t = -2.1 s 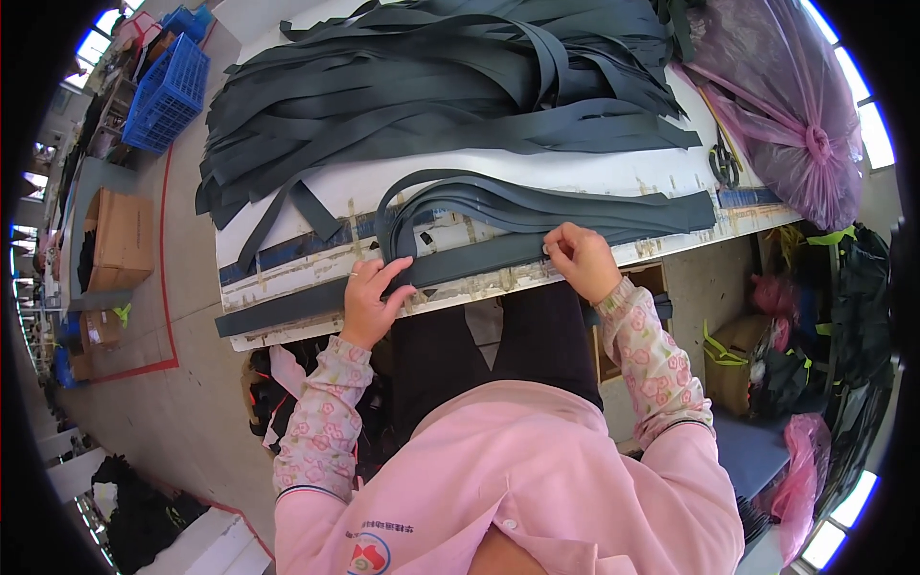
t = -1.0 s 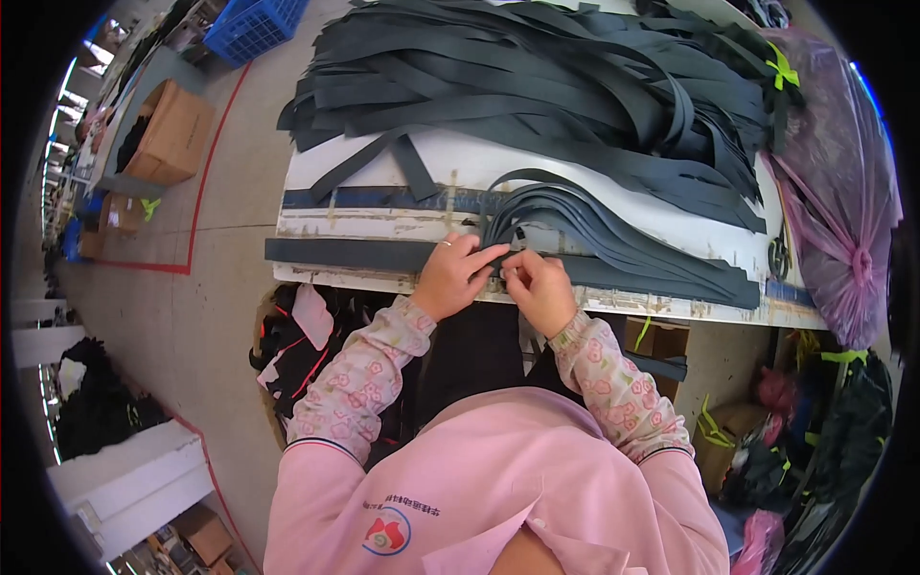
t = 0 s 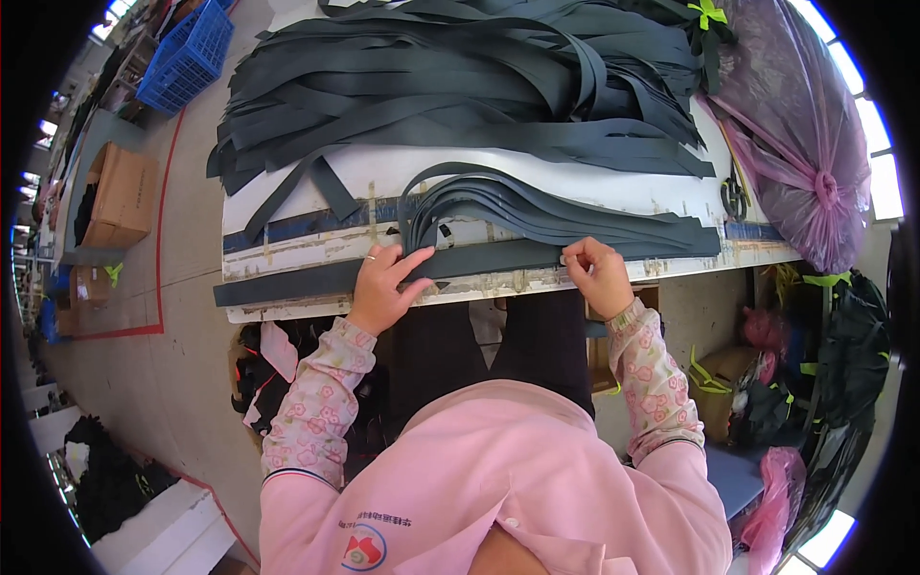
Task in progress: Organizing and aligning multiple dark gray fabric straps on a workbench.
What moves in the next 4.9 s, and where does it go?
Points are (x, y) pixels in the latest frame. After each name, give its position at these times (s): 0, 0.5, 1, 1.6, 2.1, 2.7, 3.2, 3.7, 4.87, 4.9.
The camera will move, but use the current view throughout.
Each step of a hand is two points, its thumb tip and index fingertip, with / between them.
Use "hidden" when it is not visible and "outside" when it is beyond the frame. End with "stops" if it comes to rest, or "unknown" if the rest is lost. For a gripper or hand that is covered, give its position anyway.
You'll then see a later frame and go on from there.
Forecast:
small white chalk piece: (563, 260) (568, 255) (460, 242) (437, 275) (482, 267) (563, 262) (509, 283) (449, 260) (560, 259) (560, 258)
stacked bundle of dark gray straps: (474, 223) (492, 218) (491, 216) (450, 224) (454, 224) (488, 220) (497, 224) (481, 218) stops
left hand: (427, 284)/(433, 253) (429, 284)/(432, 251) (409, 272)/(428, 252) (424, 274)/(438, 247) (426, 273)/(440, 246) (427, 286)/(431, 249) (422, 276)/(432, 251) (426, 272)/(439, 247) (427, 285)/(432, 250) (428, 285)/(432, 250)
right hand: (571, 260)/(572, 256) (572, 257)/(571, 251) (459, 251)/(458, 224) (442, 275)/(443, 271) (489, 265)/(489, 260) (567, 260)/(569, 258) (516, 284)/(508, 270) (449, 263)/(452, 255) (566, 256)/(569, 253) (566, 256)/(569, 254)

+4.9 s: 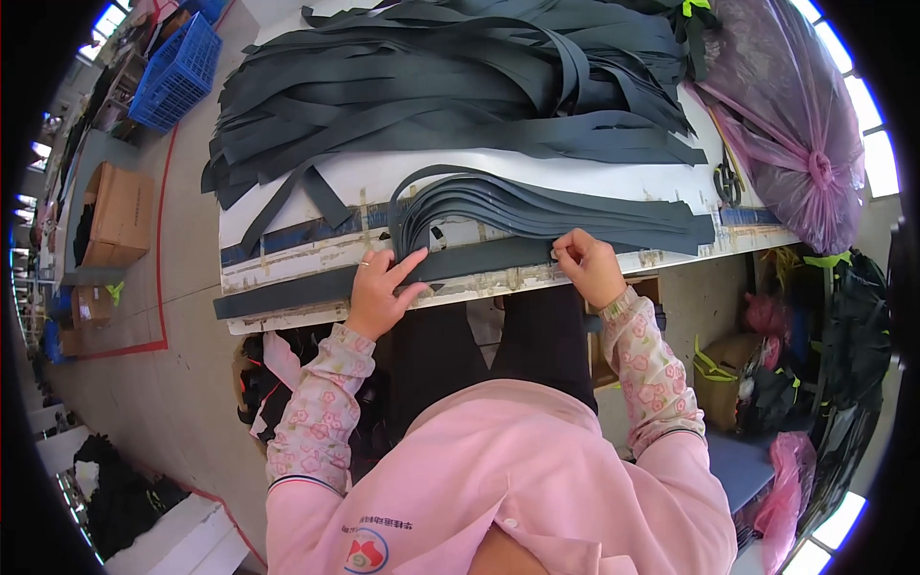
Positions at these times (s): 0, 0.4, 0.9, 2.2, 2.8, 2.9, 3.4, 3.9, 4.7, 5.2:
small white chalk piece: (553, 254) (556, 251) (437, 254) (561, 253) (558, 256) (558, 255) (433, 258) (429, 280) (560, 255) (552, 260)
stacked bundle of dark gray straps: (470, 220) (473, 220) (476, 219) (462, 220) (478, 219) (483, 218) (475, 216) (446, 223) (468, 218) (478, 219)
left hand: (423, 288)/(425, 253) (422, 286)/(426, 253) (406, 274)/(423, 254) (416, 280)/(429, 252) (422, 286)/(426, 253) (423, 284)/(427, 252) (405, 279)/(421, 257) (417, 278)/(434, 250) (420, 282)/(429, 252) (422, 288)/(427, 254)
right hand: (559, 252)/(562, 249) (559, 251)/(558, 248) (435, 269)/(434, 236) (566, 251)/(566, 247) (562, 254)/(562, 251) (557, 257)/(555, 254) (442, 255)/(440, 230) (434, 280)/(435, 275) (568, 251)/(569, 248) (556, 256)/(558, 253)

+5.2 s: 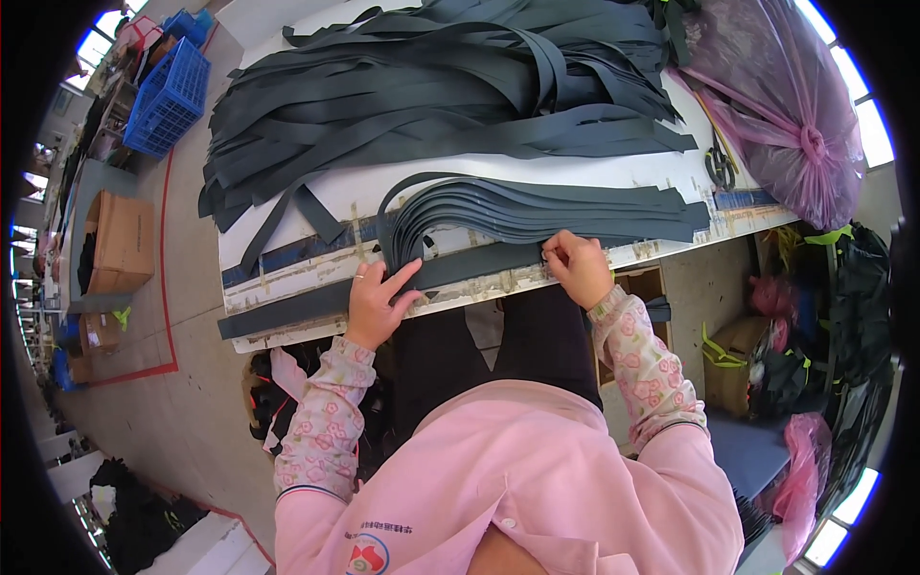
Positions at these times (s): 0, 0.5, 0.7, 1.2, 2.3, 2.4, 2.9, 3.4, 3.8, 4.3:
small white chalk piece: (545, 259) (478, 298) (447, 317) (433, 271) (555, 250) (553, 256) (545, 261) (458, 321) (431, 276) (426, 286)
stacked bundle of dark gray straps: (467, 224) (471, 226) (477, 220) (466, 221) (453, 224) (458, 225) (467, 225) (473, 223) (461, 219) (433, 229)
left hand: (417, 297)/(419, 263) (410, 295)/(413, 265) (405, 290)/(414, 265) (408, 285)/(420, 260) (411, 287)/(423, 260) (410, 289)/(421, 261) (418, 295)/(421, 264) (401, 287)/(415, 264) (409, 281)/(422, 255) (413, 282)/(422, 254)
right hand: (548, 254)/(550, 251) (487, 299)/(482, 291) (450, 321)/(440, 304) (435, 271)/(433, 257) (557, 247)/(558, 246) (559, 251)/(560, 248) (553, 255)/(553, 251) (463, 312)/(450, 286) (435, 275)/(434, 267) (429, 286)/(429, 280)

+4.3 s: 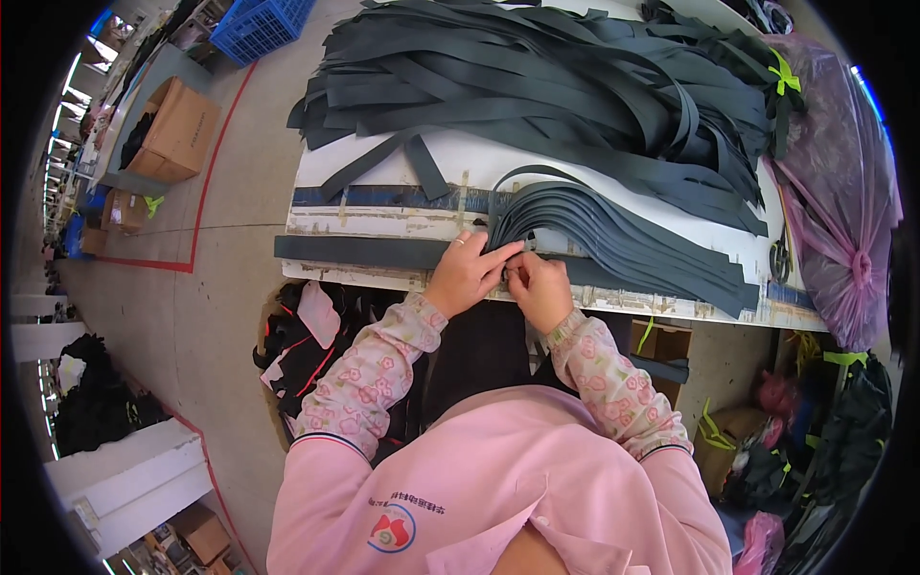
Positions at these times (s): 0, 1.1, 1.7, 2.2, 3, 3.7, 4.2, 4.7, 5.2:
small white chalk piece: (507, 275) (620, 289) (528, 275) (510, 277) (625, 286) (625, 286) (526, 261) (506, 276) (539, 277)
stacked bundle of dark gray straps: (536, 224) (567, 230) (575, 232) (540, 225) (557, 227) (568, 230) (574, 229) (536, 223) (536, 225)
right hand: (511, 276)/(512, 270) (628, 284)/(628, 280) (525, 285)/(522, 248) (515, 279)/(516, 274) (631, 281)/(630, 281) (628, 288)/(627, 284) (527, 265)/(529, 231) (512, 277)/(513, 272) (547, 274)/(547, 270)

